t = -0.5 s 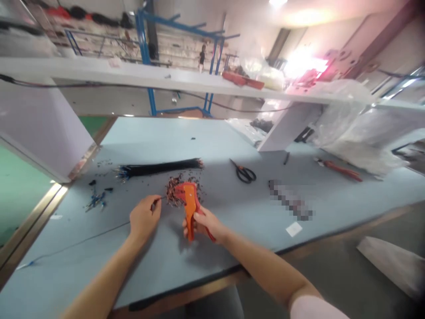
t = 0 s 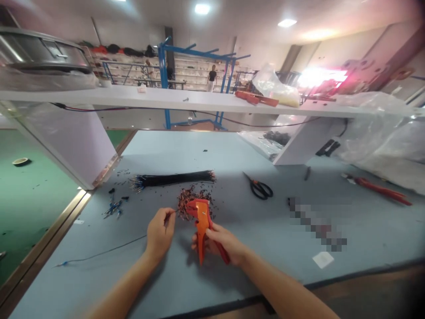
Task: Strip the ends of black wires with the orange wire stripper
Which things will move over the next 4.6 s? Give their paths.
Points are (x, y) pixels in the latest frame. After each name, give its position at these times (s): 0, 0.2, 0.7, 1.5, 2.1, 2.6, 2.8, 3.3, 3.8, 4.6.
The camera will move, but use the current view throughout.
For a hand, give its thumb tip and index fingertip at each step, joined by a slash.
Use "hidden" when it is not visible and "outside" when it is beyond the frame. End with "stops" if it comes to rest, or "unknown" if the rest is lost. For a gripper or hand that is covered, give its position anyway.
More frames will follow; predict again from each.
orange wire stripper: (203, 223) (204, 224) (203, 226) (204, 229) stops
single black wire with blue terminal: (123, 245) (128, 244) (133, 242) (136, 242) (135, 242) (136, 242) (136, 242) (137, 241) stops
left hand: (174, 213)/(175, 214) (177, 216)/(177, 216) (178, 217)/(180, 217) (181, 221)/(182, 221) (182, 222)/(183, 221) (182, 222)/(183, 223) (182, 223)/(183, 223) (182, 224)/(184, 225) (182, 223)/(183, 223) (179, 224)/(181, 223)
right hand: (206, 229)/(198, 228) (208, 228)/(200, 231) (205, 234)/(197, 234) (204, 238)/(198, 242) (204, 240)/(200, 244) (204, 243)/(201, 249) (204, 243)/(201, 249) (204, 247)/(205, 252) (207, 245)/(204, 249) (209, 256)/(199, 248)

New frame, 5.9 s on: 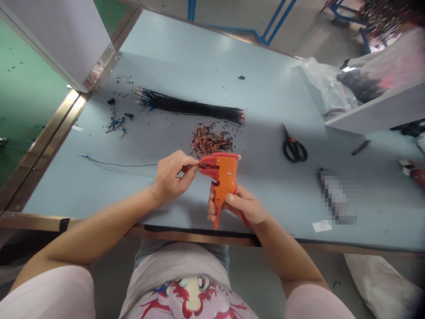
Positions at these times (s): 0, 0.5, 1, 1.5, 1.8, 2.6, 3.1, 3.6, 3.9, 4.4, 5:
orange wire stripper: (225, 182) (226, 180) (226, 179) (225, 179) (226, 179) (236, 169) (247, 171) (241, 165) (228, 171) (225, 176) (227, 178)
single black wire with blue terminal: (142, 166) (142, 166) (142, 164) (143, 164) (143, 163) (139, 161) (155, 171) (153, 174) (150, 171) stops
left hand: (196, 165)/(198, 166) (196, 165)/(199, 165) (197, 163)/(198, 163) (196, 163)/(197, 165) (196, 163)/(197, 166) (195, 159)/(193, 161) (209, 187)/(209, 190) (204, 167)/(204, 168) (198, 160)/(201, 159) (196, 161)/(199, 161) (198, 164)/(199, 165)
right hand: (227, 197)/(212, 198) (225, 193)/(215, 198) (224, 191)/(214, 196) (222, 192)/(215, 197) (221, 194)/(218, 197) (236, 188)/(221, 179) (223, 188)/(225, 181) (229, 179)/(226, 172) (223, 190)/(216, 183) (223, 200)/(213, 191) (222, 195)/(216, 194)

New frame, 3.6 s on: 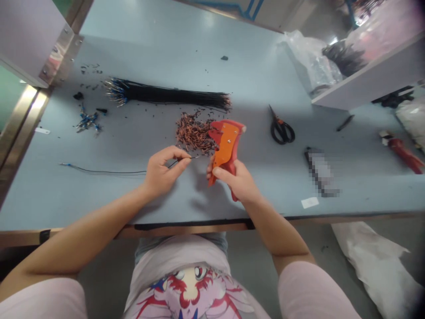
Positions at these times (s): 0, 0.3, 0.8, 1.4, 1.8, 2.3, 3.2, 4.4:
orange wire stripper: (226, 152) (213, 161) (210, 166) (212, 168) (213, 169) (214, 170) (212, 170) (221, 157)
single black wire with blue terminal: (131, 173) (127, 170) (125, 170) (126, 169) (124, 167) (122, 157) (124, 157) (121, 154)
left hand: (188, 159)/(189, 161) (181, 152)/(184, 151) (179, 153)/(182, 153) (181, 156)/(182, 157) (181, 156)/(183, 158) (180, 157)/(183, 160) (179, 157)/(181, 162) (173, 152)/(173, 155)
right hand: (214, 169)/(213, 162) (208, 181)/(203, 174) (209, 191)/(200, 182) (208, 186)/(203, 186) (207, 185)/(205, 187) (211, 184)/(206, 187) (209, 185)/(204, 188) (232, 171)/(208, 170)

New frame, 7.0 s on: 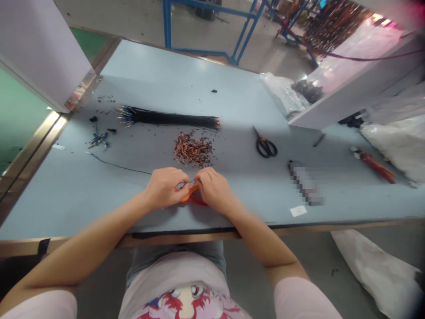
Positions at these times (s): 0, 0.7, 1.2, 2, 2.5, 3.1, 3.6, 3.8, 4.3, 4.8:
orange wire stripper: (191, 192) (191, 192) (191, 192) (191, 192) (184, 194) (211, 165) (203, 164) (206, 165) (207, 167) (206, 170)
single black wire with blue terminal: (141, 172) (134, 169) (148, 171) (126, 168) (121, 182) (120, 182) (126, 179) (138, 180) (145, 181) (147, 181)
left hand: (187, 183)/(185, 187) (177, 169)/(176, 171) (190, 185)/(191, 185) (168, 160)/(173, 157) (167, 153)/(167, 153) (166, 154)/(166, 155) (169, 154)/(170, 153) (178, 164)/(183, 160) (183, 171)/(192, 169) (184, 174)/(195, 174)
right hand: (198, 179)/(194, 181) (225, 163)/(219, 160) (197, 186)/(194, 181) (233, 163)/(228, 165) (193, 207)/(193, 190) (218, 180)/(212, 167) (213, 168)/(199, 170) (212, 170)/(200, 170) (212, 177)/(198, 175) (212, 178)/(199, 179)

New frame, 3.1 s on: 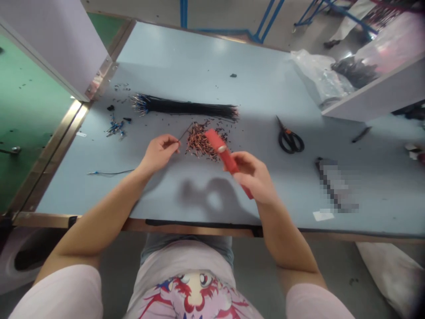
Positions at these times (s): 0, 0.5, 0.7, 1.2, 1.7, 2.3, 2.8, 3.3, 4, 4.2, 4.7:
orange wire stripper: (227, 159) (218, 157) (222, 158) (222, 159) (219, 163) (220, 164) (221, 162) (223, 156) (242, 147) (244, 146) (224, 158)
single black wire with blue terminal: (134, 170) (140, 168) (151, 170) (158, 171) (159, 171) (160, 171) (160, 171) (158, 171) (130, 184) (149, 173) (149, 166)
left hand: (178, 144)/(179, 146) (182, 145)/(183, 144) (191, 155)/(196, 151) (196, 163)/(205, 161) (197, 166)/(208, 167) (198, 168)/(209, 169) (198, 168)/(208, 170) (199, 167)/(203, 161) (188, 159)/(189, 162) (191, 157)/(194, 157) (186, 149)/(188, 150)
right hand: (233, 175)/(228, 160) (228, 161)/(213, 163) (228, 164)/(214, 163) (228, 171)/(212, 168) (227, 173)/(212, 172) (225, 178)/(217, 177) (223, 173)/(219, 176) (220, 160)/(218, 167) (241, 150)/(230, 153) (239, 151)/(231, 152) (216, 178)/(211, 168)

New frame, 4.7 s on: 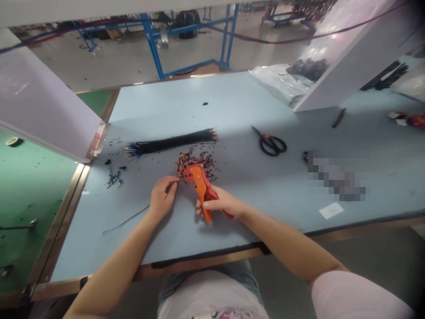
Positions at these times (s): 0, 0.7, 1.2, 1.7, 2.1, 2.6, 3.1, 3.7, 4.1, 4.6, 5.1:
orange wire stripper: (202, 188) (204, 184) (203, 189) (202, 191) (202, 192) (201, 198) (201, 192) (197, 198) (197, 198) (196, 200) (204, 186)
single black wire with blue terminal: (145, 208) (143, 209) (137, 213) (138, 213) (139, 215) (144, 221) (145, 222) (141, 227) (143, 226) (141, 231) (130, 231)
left hand: (175, 183)/(179, 182) (178, 184)/(179, 188) (176, 185)/(178, 188) (177, 185)/(178, 187) (172, 183)/(174, 182) (184, 195)/(190, 192) (186, 198)/(191, 199) (187, 202)/(190, 202) (185, 201)/(188, 205) (185, 200)/(189, 203) (175, 191)/(179, 189)
right hand: (203, 206)/(199, 196) (205, 195)/(203, 191) (204, 195)/(202, 192) (202, 196)/(201, 193) (202, 197)/(200, 195) (202, 211)/(194, 196) (200, 209)/(193, 192) (198, 222)/(189, 200) (198, 218)/(190, 198) (196, 222)/(190, 203) (208, 189)/(200, 187)

